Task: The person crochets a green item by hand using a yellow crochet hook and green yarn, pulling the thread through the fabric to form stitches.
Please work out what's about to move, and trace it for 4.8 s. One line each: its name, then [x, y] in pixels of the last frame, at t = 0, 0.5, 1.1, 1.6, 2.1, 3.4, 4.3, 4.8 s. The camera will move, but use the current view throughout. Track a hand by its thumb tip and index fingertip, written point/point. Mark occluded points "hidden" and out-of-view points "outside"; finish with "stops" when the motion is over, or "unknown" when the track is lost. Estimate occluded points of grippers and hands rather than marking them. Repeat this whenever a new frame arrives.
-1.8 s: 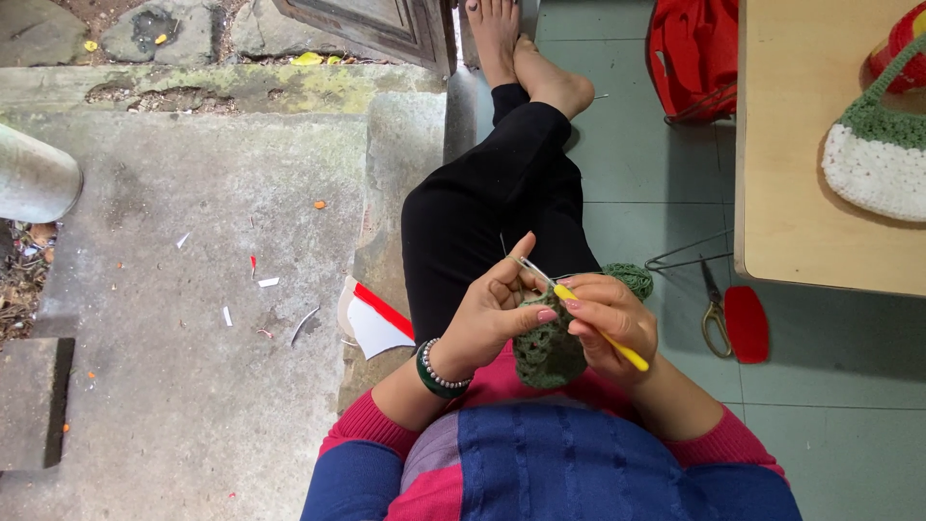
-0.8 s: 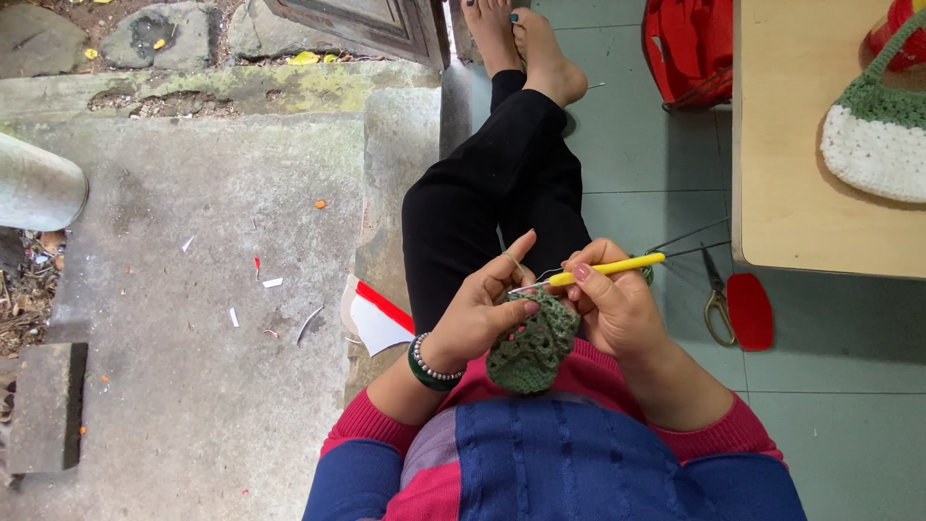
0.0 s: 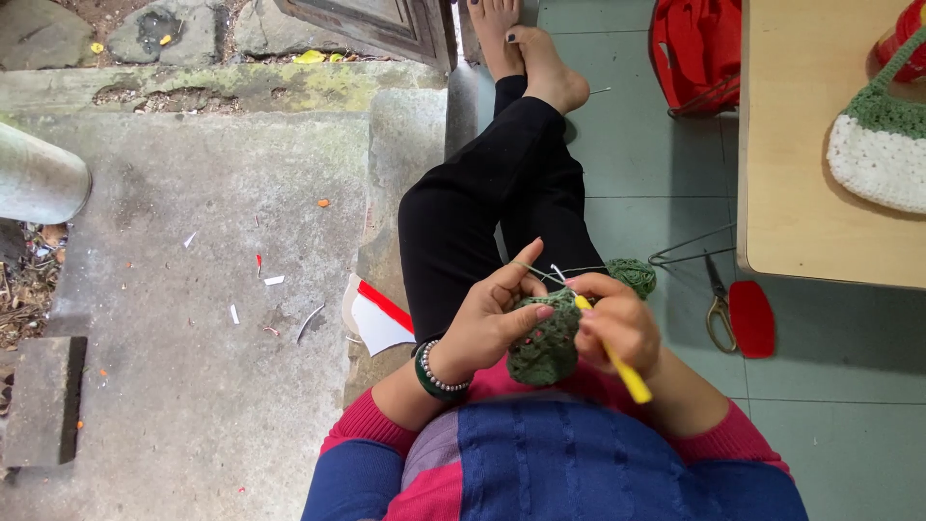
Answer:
yellow crochet hook: [600, 333] [631, 283] [578, 332] [608, 349] [610, 291] [596, 289] [659, 320] [599, 285]
green crochet piece: [544, 339] [547, 352] [543, 340] [534, 303] [541, 335] [551, 266] [552, 333] [552, 318]
left hand: [547, 312]/[537, 243] [552, 325]/[558, 254] [548, 315]/[544, 247] [533, 308]/[546, 254] [541, 315]/[556, 296] [548, 282]/[511, 222] [555, 320]/[560, 256] [560, 307]/[550, 235]
right hand: [575, 332]/[584, 321] [627, 275]/[628, 268] [558, 322]/[555, 312] [581, 348]/[567, 335] [614, 285]/[599, 293] [613, 290]/[597, 280] [641, 326]/[627, 319] [605, 276]/[592, 275]

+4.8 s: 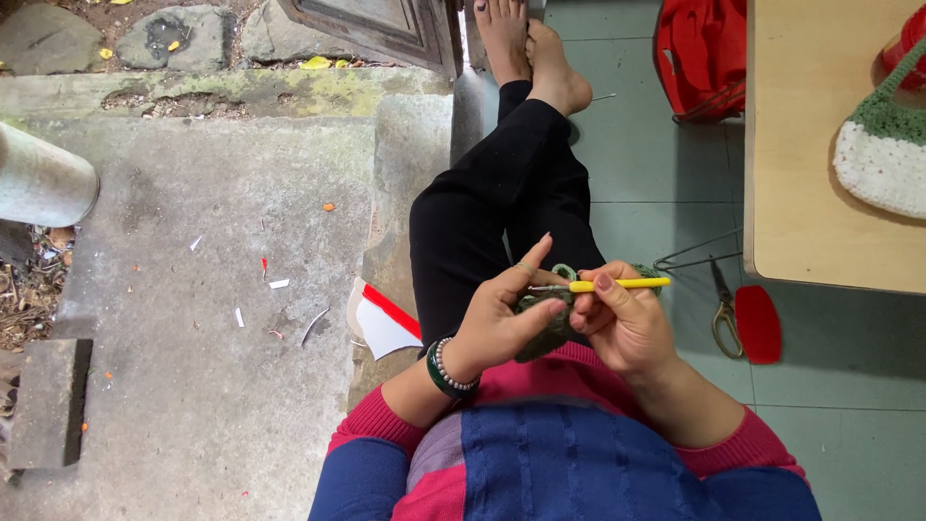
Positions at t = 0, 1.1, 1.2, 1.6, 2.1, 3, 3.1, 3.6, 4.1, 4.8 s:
yellow crochet hook: [599, 285] [618, 300] [623, 305] [640, 297] [600, 271] [620, 295] [627, 300] [648, 327] [653, 317] [632, 309]
green crochet piece: [551, 318] [548, 309] [547, 318] [541, 335] [545, 333] [542, 321] [539, 327] [534, 363] [534, 356] [552, 324]
left hand: [559, 308]/[549, 236] [540, 294]/[523, 242] [542, 299]/[529, 245] [553, 313]/[553, 253] [555, 293]/[543, 242] [542, 296]/[525, 236] [543, 302]/[530, 242] [545, 334]/[559, 276] [548, 328]/[560, 269] [554, 326]/[553, 261]
right hand: [605, 276]/[592, 275] [609, 311]/[601, 295] [612, 316]/[604, 300] [641, 301]/[622, 295] [596, 259]/[589, 264] [610, 297]/[600, 290] [615, 304]/[608, 296] [627, 341]/[618, 328] [641, 327]/[625, 317] [609, 296]/[608, 289]

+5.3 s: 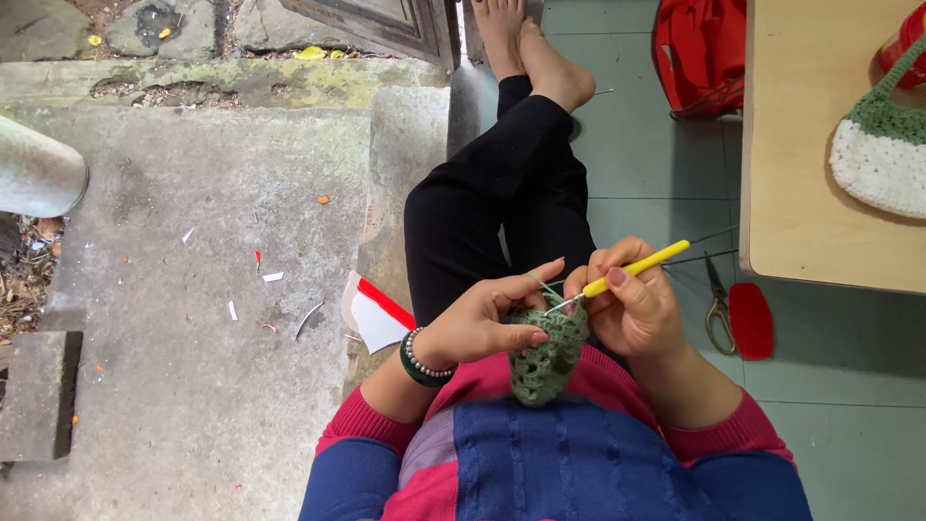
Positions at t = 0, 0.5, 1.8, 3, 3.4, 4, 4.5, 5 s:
yellow crochet hook: [618, 276] [617, 277] [596, 273] [593, 279] [586, 273] [595, 299] [643, 325] [606, 290]
green crochet piece: [547, 352] [536, 343] [543, 321] [539, 314] [535, 316] [551, 267] [551, 349] [560, 305]
left hand: [542, 340]/[555, 266] [540, 333]/[553, 267] [554, 324]/[557, 253] [551, 311]/[526, 227] [544, 292]/[534, 234] [543, 288]/[521, 227] [549, 320]/[550, 256] [563, 306]/[548, 239]
right hand: [614, 271]/[611, 268] [601, 274]/[598, 268] [599, 262]/[587, 266] [594, 268]/[582, 266] [593, 264]/[581, 261] [594, 304]/[592, 293] [624, 334]/[617, 325] [610, 284]/[596, 279]

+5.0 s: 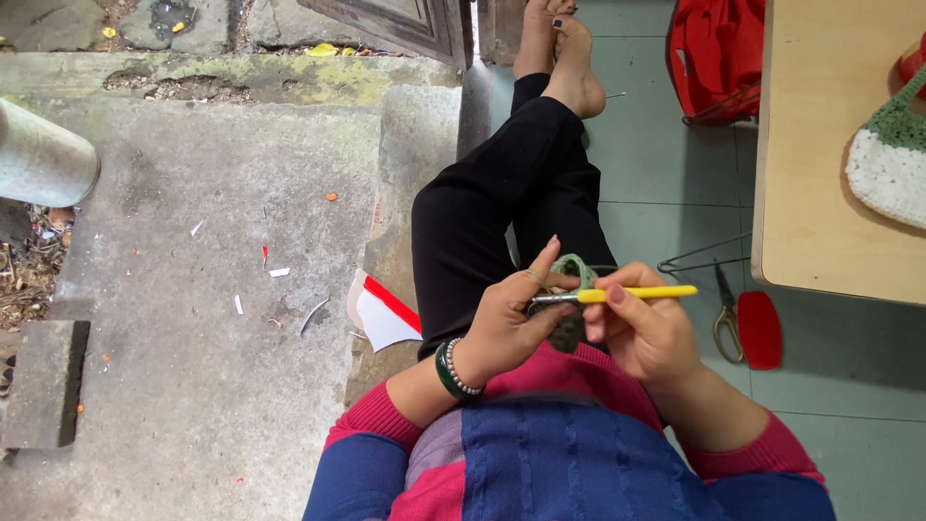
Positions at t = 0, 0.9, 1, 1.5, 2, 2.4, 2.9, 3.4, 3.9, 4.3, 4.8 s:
yellow crochet hook: [613, 294] [606, 290] [617, 294] [647, 324] [620, 307] [604, 274] [593, 338] [637, 294] [576, 333] [618, 340] [604, 281]
green crochet piece: [567, 307] [554, 288] [553, 297] [548, 351] [559, 337] [553, 343] [550, 346] [540, 358] [552, 352] [547, 300] [543, 323]
left hand: [570, 308]/[557, 241] [553, 287]/[537, 235] [547, 295]/[534, 242] [553, 327]/[560, 264] [566, 322]/[562, 248] [567, 329]/[558, 246] [554, 329]/[559, 261] [544, 335]/[569, 272] [556, 326]/[561, 258] [538, 301]/[559, 254] [554, 308]/[560, 251]
right hand: [618, 288]/[604, 283] [618, 288]/[607, 278] [619, 294]/[612, 286] [626, 333]/[622, 325] [613, 304]/[602, 300] [606, 264]/[596, 267] [570, 334]/[571, 336] [605, 298]/[606, 296] [561, 318]/[554, 330] [591, 340]/[586, 330] [612, 274]/[601, 270]

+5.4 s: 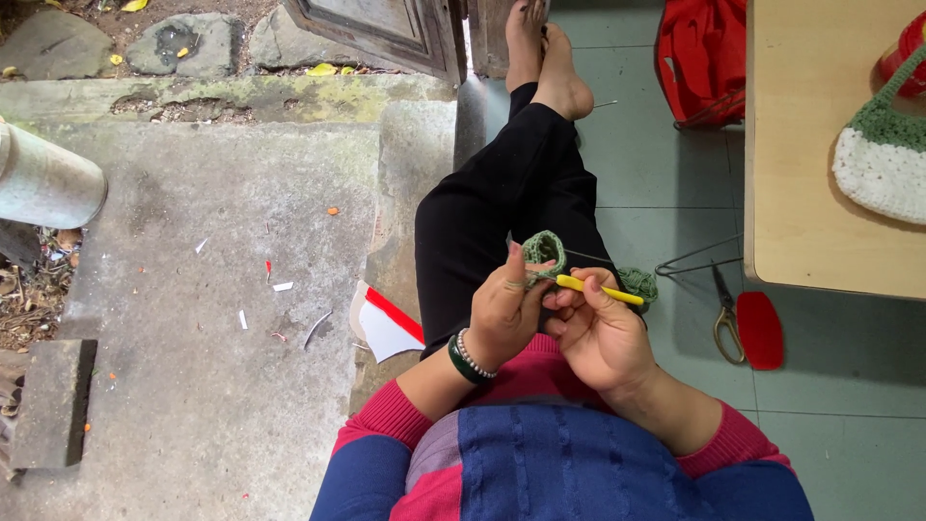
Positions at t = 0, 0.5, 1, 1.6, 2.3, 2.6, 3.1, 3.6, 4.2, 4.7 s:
yellow crochet hook: [586, 287] [617, 304] [638, 323] [602, 285] [591, 289] [616, 299] [642, 306] [614, 283] [637, 288] [575, 335]
green crochet piece: [543, 258] [542, 323] [532, 351] [546, 323] [556, 263] [547, 308] [546, 333] [549, 335] [543, 359] [538, 351]
left hand: [551, 275]/[523, 236] [547, 306]/[538, 247] [547, 326]/[558, 275] [563, 314]/[563, 254] [546, 281]/[515, 227] [535, 295]/[514, 239] [547, 311]/[544, 252] [548, 326]/[539, 238] [555, 333]/[562, 267] [556, 322]/[551, 259]
right hand: [593, 277]/[583, 271] [614, 306]/[605, 301] [617, 330]/[612, 320] [610, 277]/[599, 276] [606, 287]/[593, 277] [612, 303]/[603, 295] [635, 311]/[622, 304] [603, 270]/[600, 278] [634, 282]/[627, 283] [561, 314]/[553, 326]

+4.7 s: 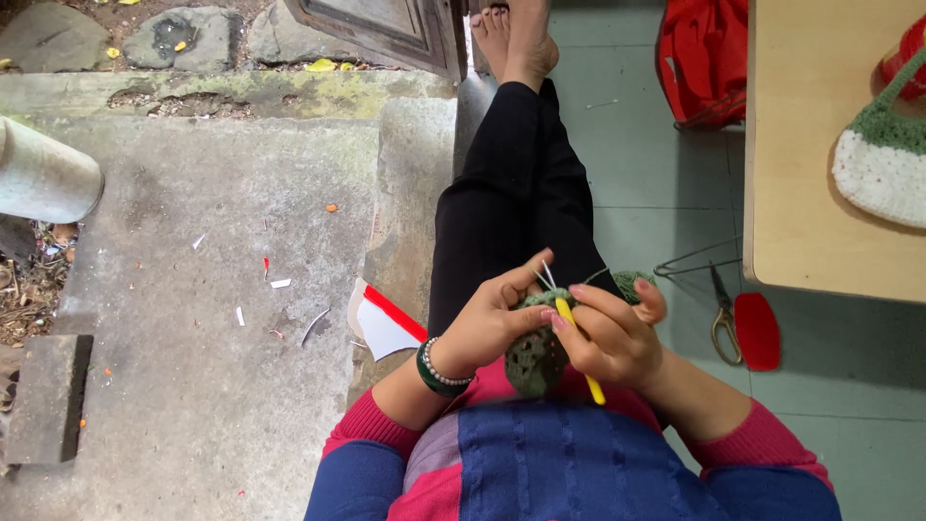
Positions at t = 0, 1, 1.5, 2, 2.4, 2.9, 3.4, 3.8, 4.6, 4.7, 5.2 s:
yellow crochet hook: [573, 331] [595, 279] [593, 282] [624, 314] [644, 328] [593, 282] [581, 285] [619, 317] [608, 292] [604, 283] [589, 281]
green crochet piece: [537, 347] [534, 334] [533, 253] [547, 337] [526, 353] [544, 315] [550, 261] [548, 328] [557, 327] [549, 332] [550, 295]
left hand: [554, 318]/[549, 256] [553, 308]/[558, 252] [550, 274]/[532, 238] [551, 307]/[533, 241] [543, 330]/[553, 266] [555, 302]/[540, 234] [536, 279]/[514, 234] [542, 311]/[535, 251] [553, 318]/[557, 259] [561, 316]/[559, 252] [552, 275]/[530, 242]
right hand: [559, 310]/[552, 323] [608, 265]/[589, 269] [602, 269]/[583, 266] [610, 323]/[600, 311] [624, 337]/[610, 330] [602, 269]/[587, 272] [597, 281]/[578, 274] [607, 327]/[597, 316] [618, 282]/[597, 287] [612, 273]/[590, 275] [603, 273]/[586, 268]

